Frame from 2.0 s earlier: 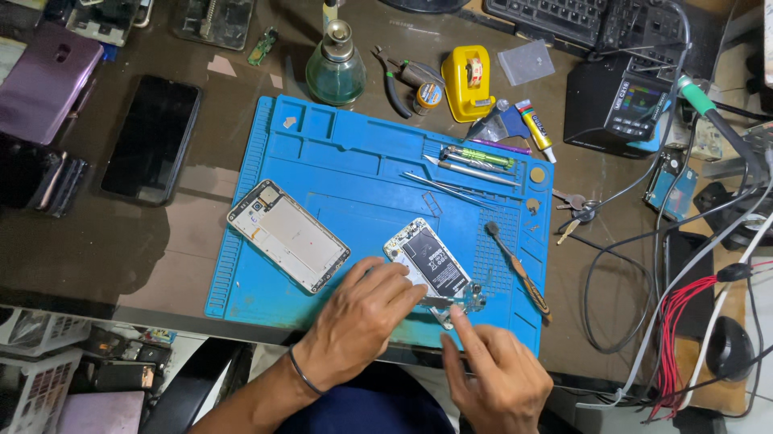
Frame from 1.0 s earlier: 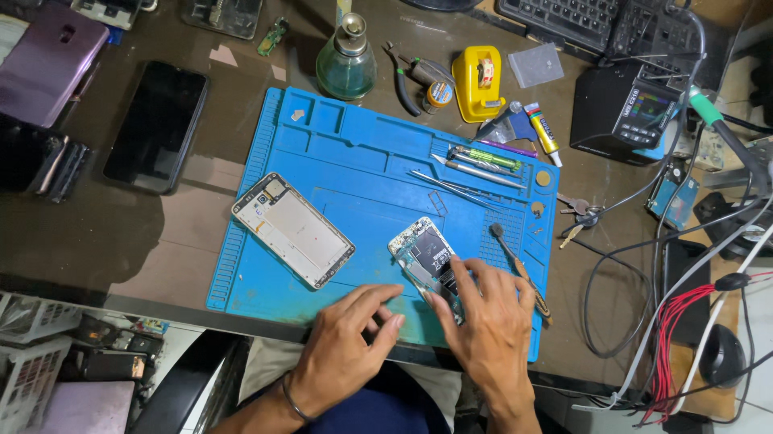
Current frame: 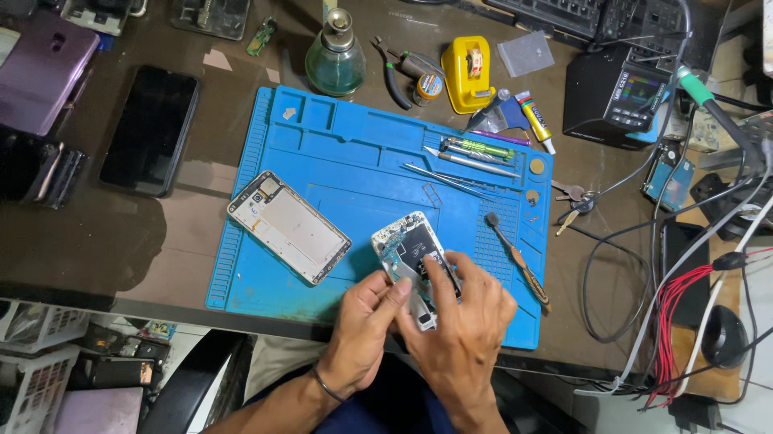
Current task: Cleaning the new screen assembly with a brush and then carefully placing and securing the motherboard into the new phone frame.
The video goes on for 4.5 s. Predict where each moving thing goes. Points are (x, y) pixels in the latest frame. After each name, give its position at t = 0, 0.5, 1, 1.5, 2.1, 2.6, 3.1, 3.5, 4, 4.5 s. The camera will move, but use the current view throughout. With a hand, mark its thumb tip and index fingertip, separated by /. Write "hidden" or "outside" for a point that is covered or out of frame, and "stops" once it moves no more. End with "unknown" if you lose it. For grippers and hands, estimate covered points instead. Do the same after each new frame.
white phone frame with black battery: (417, 265) (400, 300) (421, 291) (416, 274) (419, 272) (418, 273) (424, 273) (430, 273) stops
teal phone motherboard: (403, 270) (378, 294) (399, 284) (402, 276) (440, 240) (411, 250) (417, 249) (430, 254) (432, 256) (438, 252)
left hand: (408, 281)/(401, 300) (413, 279)/(385, 276) (438, 275)/(432, 260) (376, 247)/(389, 212) (349, 254)/(356, 243) (368, 258)/(379, 240) (381, 264)/(393, 242) (395, 269)/(404, 246) (399, 271)/(409, 250) (397, 262)/(414, 249)
right hand: (406, 286)/(427, 262) (439, 335)/(452, 286) (449, 287)/(455, 274) (436, 277)/(436, 264) (476, 257)/(479, 244) (447, 258)/(449, 245) (450, 261)/(450, 250) (484, 257)/(478, 251) (472, 294)/(474, 266) (478, 289)/(480, 262)

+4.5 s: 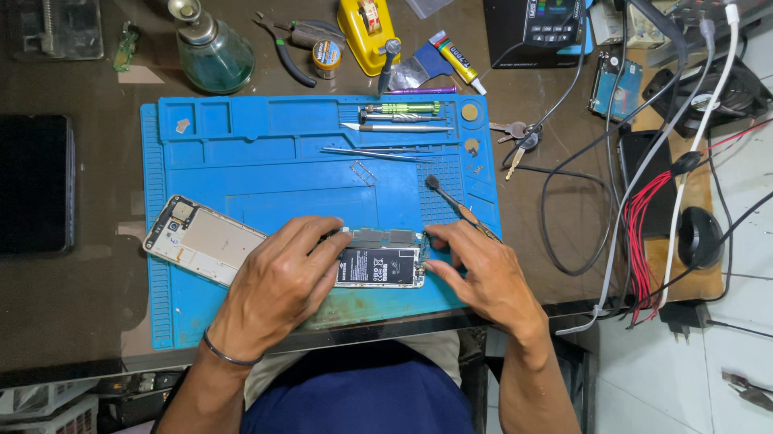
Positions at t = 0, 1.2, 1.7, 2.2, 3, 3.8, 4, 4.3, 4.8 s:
white phone frame with black battery: (372, 262) (371, 261) (365, 263) (351, 265) (345, 263) stops
teal phone motherboard: (377, 236) (375, 241) (368, 243) (345, 244) (338, 243) stops
left hand: (334, 258)/(347, 241) (329, 262)/(339, 246) (324, 263)/(340, 242) (323, 269)/(336, 245) (322, 266)/(330, 244) (326, 264)/(330, 247) (324, 268)/(325, 244) stops
right hand: (431, 262)/(426, 233) (426, 269)/(420, 241) (411, 277)/(402, 262) (362, 304)/(348, 267) (351, 292)/(334, 258) stops

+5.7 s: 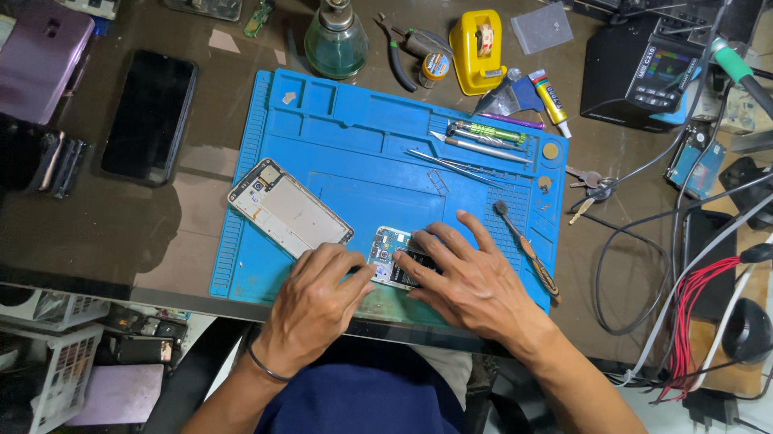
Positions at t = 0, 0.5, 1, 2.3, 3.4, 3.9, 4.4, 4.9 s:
white phone frame with black battery: (413, 263) (411, 263) (415, 261) (425, 266) (426, 266) (427, 268) (420, 264) (427, 246)
teal phone motherboard: (400, 241) (398, 240) (401, 240) (441, 253) (442, 253) (438, 253) (428, 248) (431, 228)
left hand: (369, 284)/(375, 269) (369, 270)/(375, 253) (385, 270)/(382, 249) (439, 291)/(447, 253) (439, 293)/(447, 253) (431, 296)/(444, 253) (409, 293)/(416, 240) (410, 274)/(413, 229)
right hand: (411, 289)/(398, 254) (406, 290)/(404, 250) (410, 289)/(408, 251) (501, 287)/(484, 274) (497, 298)/(482, 287) (490, 297)/(479, 282) (511, 284)/(516, 263) (564, 247)/(565, 238)

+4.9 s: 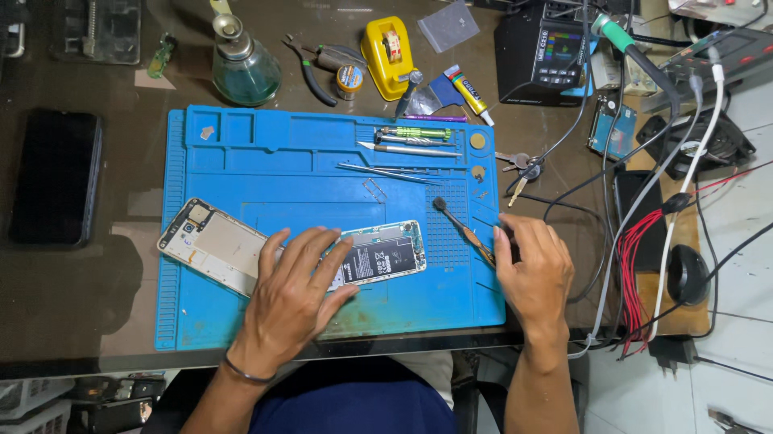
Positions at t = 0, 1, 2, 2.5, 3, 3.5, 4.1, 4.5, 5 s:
silver precision screwdriver: (411, 140) (411, 140) (411, 140) (411, 140) (424, 143) (418, 161) (404, 165) (434, 211) (448, 289)
metal tweezers: (386, 172) (386, 172) (397, 151) (395, 159) (409, 159) stops
left hand: (357, 286)/(350, 242) (224, 289)/(224, 266) (222, 287)/(227, 264) (219, 285)/(226, 265) (213, 286)/(223, 266) (215, 286)/(225, 268) (213, 286)/(225, 269) (258, 283)/(255, 277) (380, 281)/(362, 268)
right hand: (500, 232)/(500, 222) (464, 227)/(467, 218) (426, 149)/(431, 153) (418, 133)/(428, 144) (429, 139)/(425, 136) (389, 166)/(414, 155) (377, 171)/(398, 161) (408, 219)/(437, 204) (438, 296)/(465, 284)

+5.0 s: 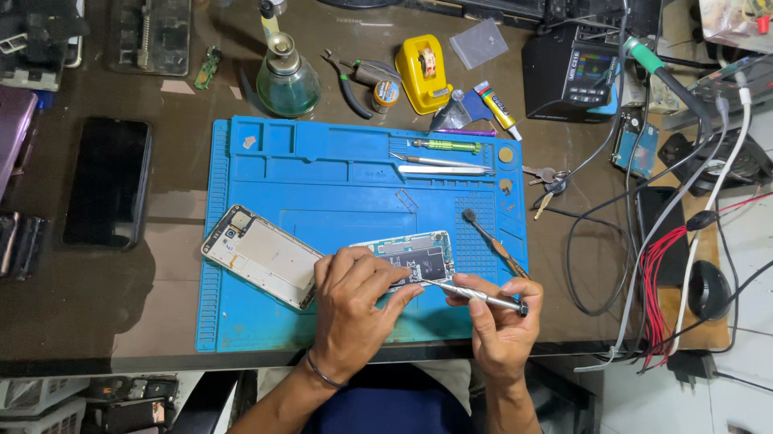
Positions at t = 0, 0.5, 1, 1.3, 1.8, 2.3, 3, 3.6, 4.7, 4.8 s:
silver precision screwdriver: (481, 297) (482, 303) (483, 304) (484, 304) (479, 309) (507, 260) (498, 256) (495, 267) (470, 248) (467, 246)
left hand: (425, 287)/(408, 274) (420, 282)/(414, 284) (422, 286)/(417, 286) (423, 288)/(416, 289) (428, 309)/(417, 311) (385, 307)/(372, 253) (378, 301)/(366, 246) stops
right hand: (477, 303)/(503, 292) (480, 311)/(508, 303) (481, 313)/(510, 305) (480, 312)/(511, 302) (465, 318)/(517, 286) (489, 262)/(549, 237) (481, 257)/(537, 237) (481, 266)/(532, 250) (447, 257)/(471, 220) (465, 254)/(469, 216)

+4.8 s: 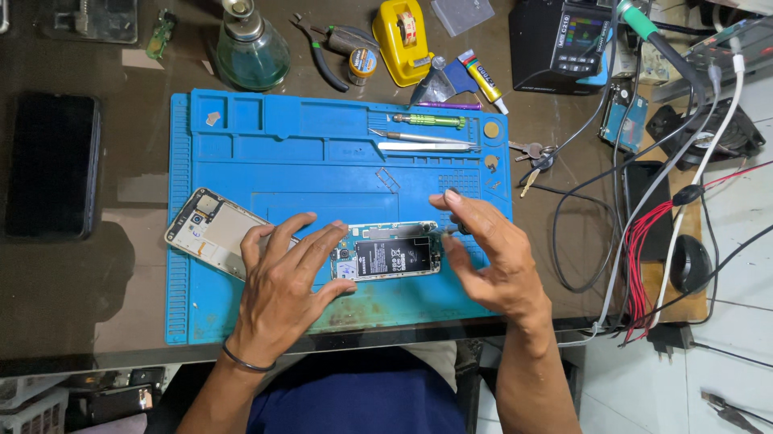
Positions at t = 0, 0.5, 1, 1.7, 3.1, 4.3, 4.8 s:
white phone frame with black battery: (385, 251) (383, 252) (380, 253) (377, 252) (357, 260) (370, 258) (374, 256)
silver precision screwdriver: (449, 229) (453, 226) (452, 227) (444, 179) (438, 272) (418, 273) (423, 290)
left hand: (354, 288)/(344, 230) (354, 285)/(332, 254) (337, 285)/(335, 259) (335, 285)/(335, 269) (351, 296)/(327, 271) (356, 281)/(345, 277) (354, 278)/(346, 281)
right hand: (446, 238)/(450, 198) (439, 231)/(448, 196) (444, 231)/(463, 190) (429, 186)/(464, 155) (435, 273)/(463, 257) (422, 276)/(450, 257) (412, 299)/(448, 282)

